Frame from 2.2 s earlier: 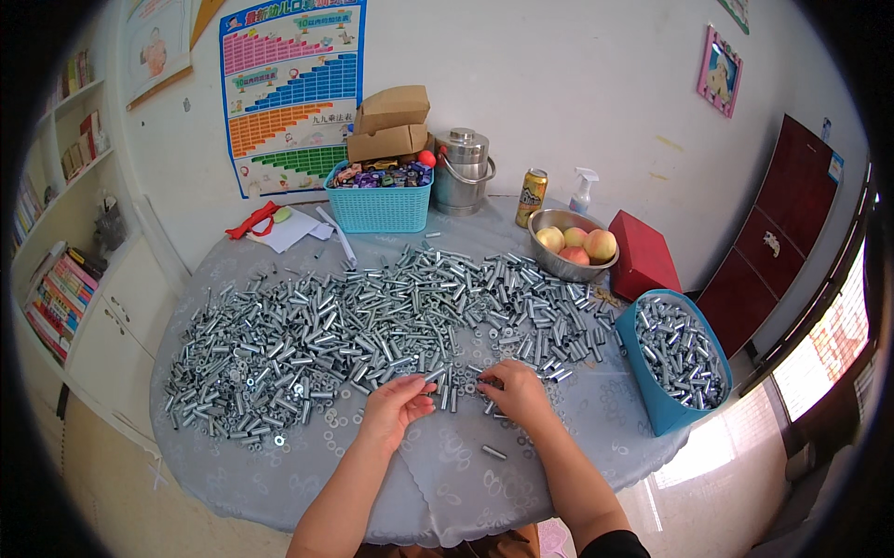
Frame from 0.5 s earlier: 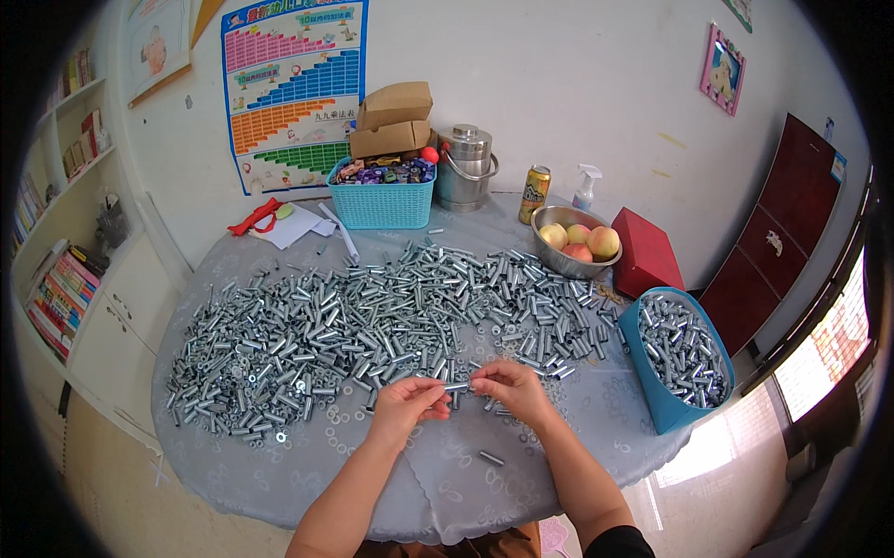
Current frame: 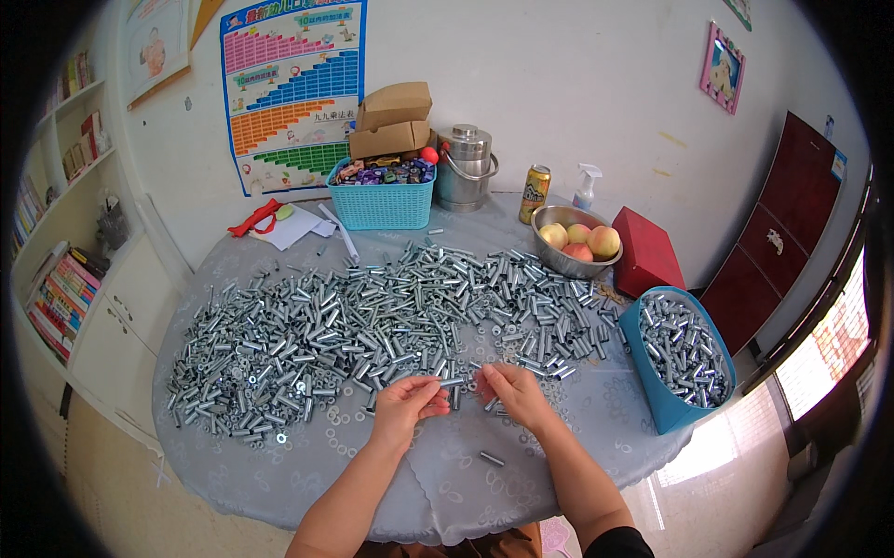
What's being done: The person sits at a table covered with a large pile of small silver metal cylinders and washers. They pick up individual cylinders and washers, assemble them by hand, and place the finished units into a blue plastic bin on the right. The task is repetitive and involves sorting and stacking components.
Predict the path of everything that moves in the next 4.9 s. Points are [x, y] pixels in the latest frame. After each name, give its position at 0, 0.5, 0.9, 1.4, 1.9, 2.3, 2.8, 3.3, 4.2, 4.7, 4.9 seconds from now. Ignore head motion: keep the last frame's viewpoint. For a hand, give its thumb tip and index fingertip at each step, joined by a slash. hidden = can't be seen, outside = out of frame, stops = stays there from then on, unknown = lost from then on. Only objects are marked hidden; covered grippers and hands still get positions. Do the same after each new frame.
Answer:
silver sleeve anchor bolt: [451, 382] [448, 379] [449, 380] [463, 438] [455, 439] stops
left hand: [433, 384]/[439, 380] [429, 381]/[435, 378] [430, 382]/[435, 379] [450, 435]/[453, 430] [444, 416]/[439, 410] [452, 399]/[447, 384] [441, 394]/[441, 380] [449, 398]/[447, 388] [439, 386]/[436, 367] [429, 381]/[428, 379] [431, 383]/[430, 382]
right hand: [485, 370]/[474, 381] [484, 371]/[471, 384] [483, 371]/[473, 386] [516, 374]/[514, 367] [510, 381]/[522, 379] [512, 365]/[517, 363] [486, 370]/[494, 345] [474, 381]/[486, 353] [481, 392]/[478, 383] [470, 387]/[466, 378] [469, 389]/[465, 377]

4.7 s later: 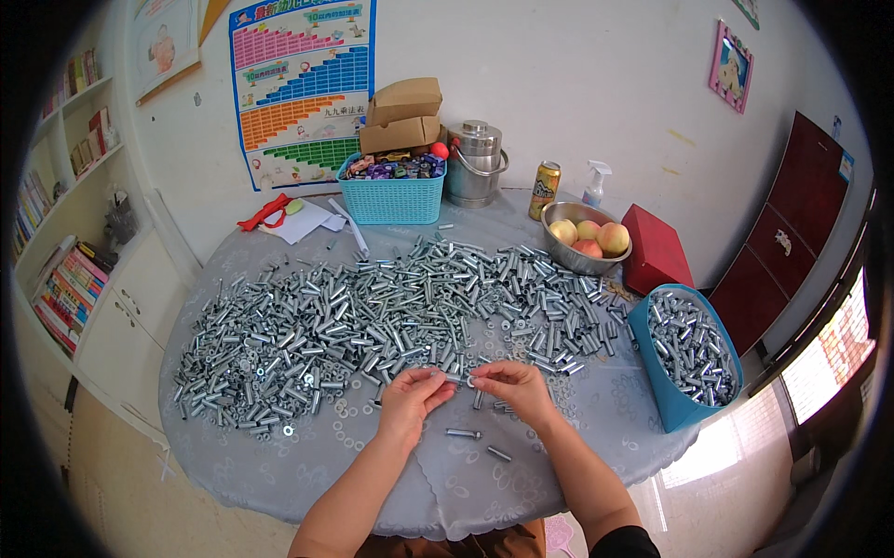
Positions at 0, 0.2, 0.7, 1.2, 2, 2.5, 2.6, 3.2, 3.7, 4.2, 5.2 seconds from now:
left hand: [438, 375]/[437, 373] [439, 377]/[439, 376] [439, 377]/[443, 376] [427, 370]/[432, 368] [437, 375]/[441, 376] [434, 373]/[436, 373] [434, 373]/[437, 373] [441, 377]/[444, 378] [451, 384]/[453, 381] unknown
right hand: [479, 382]/[475, 373] [478, 383]/[474, 372] [475, 385]/[471, 372] [464, 390]/[471, 386] [481, 373]/[484, 364] [495, 375]/[499, 370] [495, 380]/[499, 374] [486, 371]/[486, 361] [487, 373]/[488, 385] [491, 365]/[478, 371] [482, 379]/[480, 378]

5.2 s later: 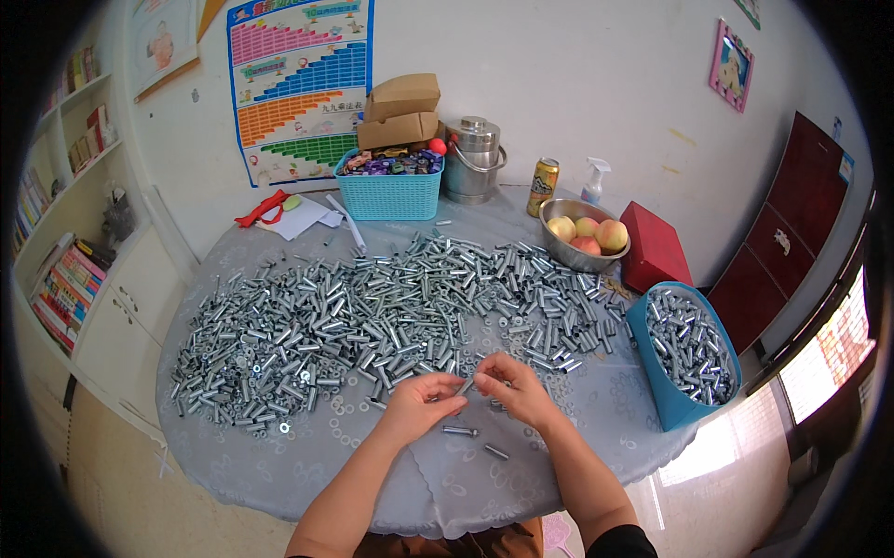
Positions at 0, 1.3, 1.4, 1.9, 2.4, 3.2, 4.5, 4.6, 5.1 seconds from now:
silver sleeve anchor bolt: [465, 386] [454, 444] stops
silver sleeve anchor bolt: hidden hidden [459, 399] [461, 388] [448, 371] [440, 373] [449, 369] stops
left hand: [462, 400]/[461, 392] [447, 406]/[458, 399] [452, 402]/[461, 394] [462, 400]/[459, 388] [451, 382]/[447, 370] [433, 372]/[429, 365] [434, 372]/[436, 373] stops
right hand: [480, 377]/[478, 375] [514, 360]/[517, 350] [512, 355]/[515, 341] [479, 378]/[476, 351] [492, 371]/[489, 360] [475, 378]/[473, 373] [487, 382]/[491, 375] [487, 382]/[492, 377] [485, 375]/[488, 371]

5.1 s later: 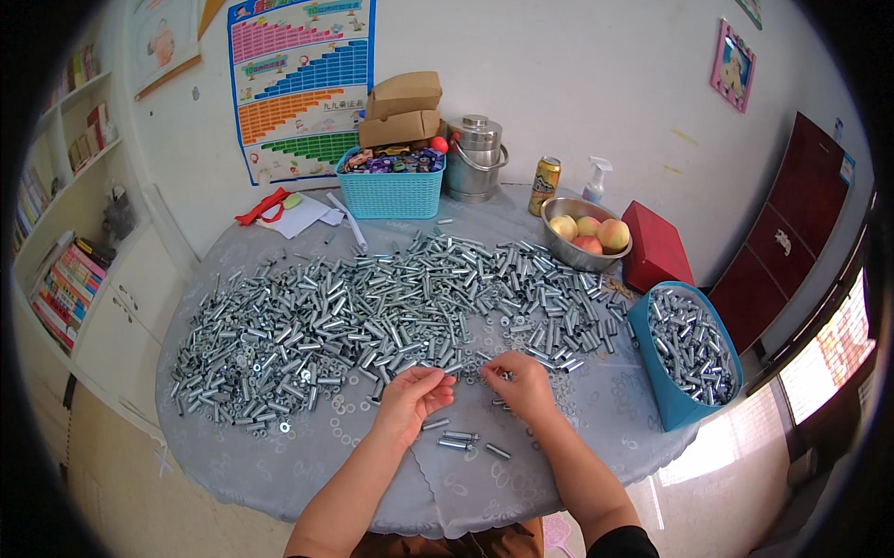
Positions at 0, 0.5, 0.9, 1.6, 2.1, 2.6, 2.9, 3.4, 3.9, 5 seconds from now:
silver sleeve anchor bolt: [451, 370] [460, 373] [454, 371] [457, 372] [457, 372] [458, 372] [456, 369] [454, 369] [462, 377] [453, 419]
left hand: [437, 373]/[439, 374] [441, 377]/[445, 378] [436, 373]/[440, 375] [439, 375]/[442, 377] [437, 375]/[440, 376] [441, 377]/[442, 377] [434, 373]/[436, 373] [436, 372]/[436, 374] [443, 377]/[443, 375] [434, 422]/[429, 413]
right hand: [485, 375]/[489, 370] [479, 375]/[477, 363] [480, 383]/[480, 373] [475, 386]/[479, 376] [480, 373]/[479, 359] [489, 362]/[480, 377] [490, 362]/[476, 373] [491, 361]/[476, 373] [477, 378]/[475, 373] [503, 362]/[501, 354]

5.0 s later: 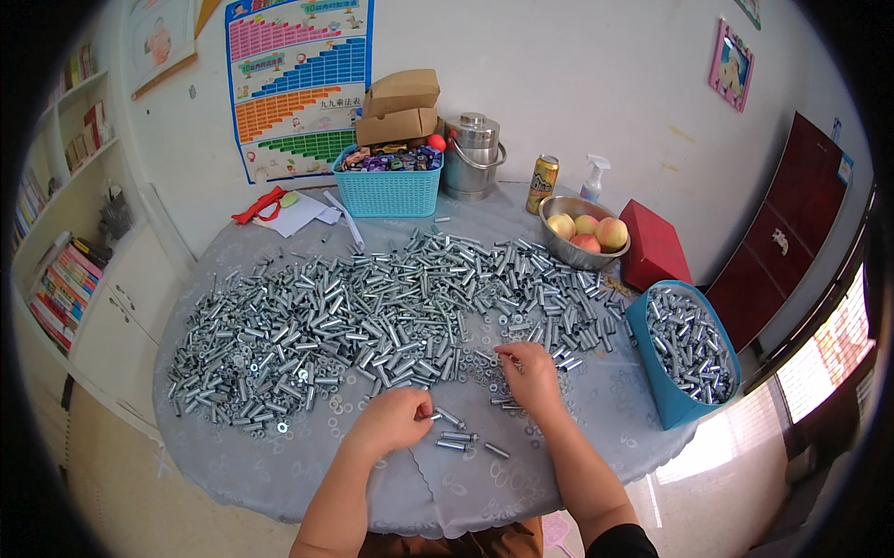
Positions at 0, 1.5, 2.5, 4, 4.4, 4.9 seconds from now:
silver sleeve anchor bolt: [434, 417] [454, 385] [444, 373] [449, 369] stops
left hand: [432, 422]/[427, 413] [459, 396]/[457, 383] [429, 367]/[428, 357] [434, 372]/[440, 372] stops
right hand: [501, 360]/[498, 353] [486, 366]/[489, 350] [473, 375]/[477, 368] [482, 369]/[482, 361] [477, 375]/[475, 361] [468, 386]/[469, 372]

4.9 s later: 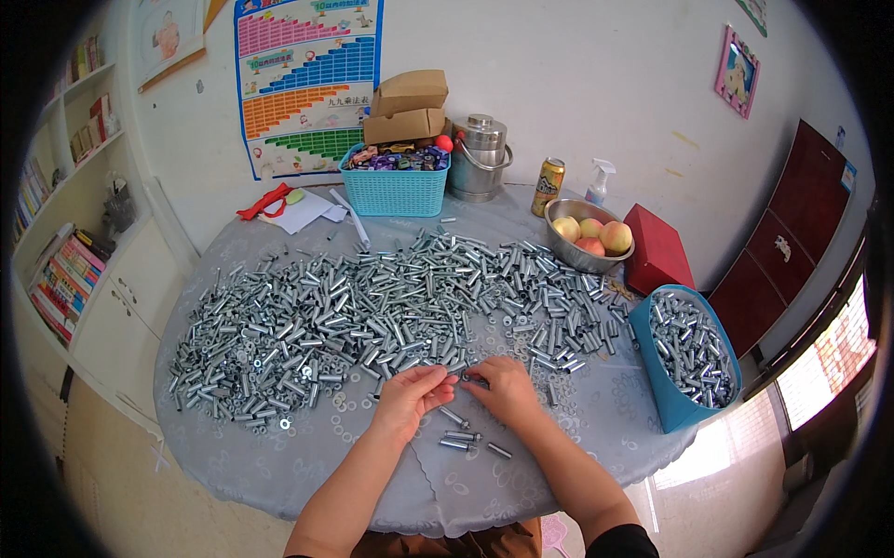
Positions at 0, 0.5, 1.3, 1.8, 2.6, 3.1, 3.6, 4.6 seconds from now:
silver sleeve anchor bolt: [455, 368] [457, 368] [467, 381] [453, 368] [465, 380] [462, 419] stops
silver metal sleeve: hidden hidden hidden hidden hidden hidden [408, 366] [462, 385]
silver threaded bolt: hidden hidden hidden hidden hidden hidden [527, 359] [478, 370]
left hand: [439, 371]/[444, 371] [439, 372]/[445, 373] [446, 376]/[451, 380] [433, 368]/[438, 371] [448, 380]/[450, 376] [458, 422]/[462, 413] [407, 374]/[405, 368] [464, 398]/[463, 384]
right hand: [471, 386]/[473, 372] [484, 369]/[481, 356] [483, 378]/[486, 385] [488, 368]/[474, 370] [517, 342]/[498, 352] [561, 331]/[556, 334] [524, 366]/[534, 367] [487, 371]/[493, 352]

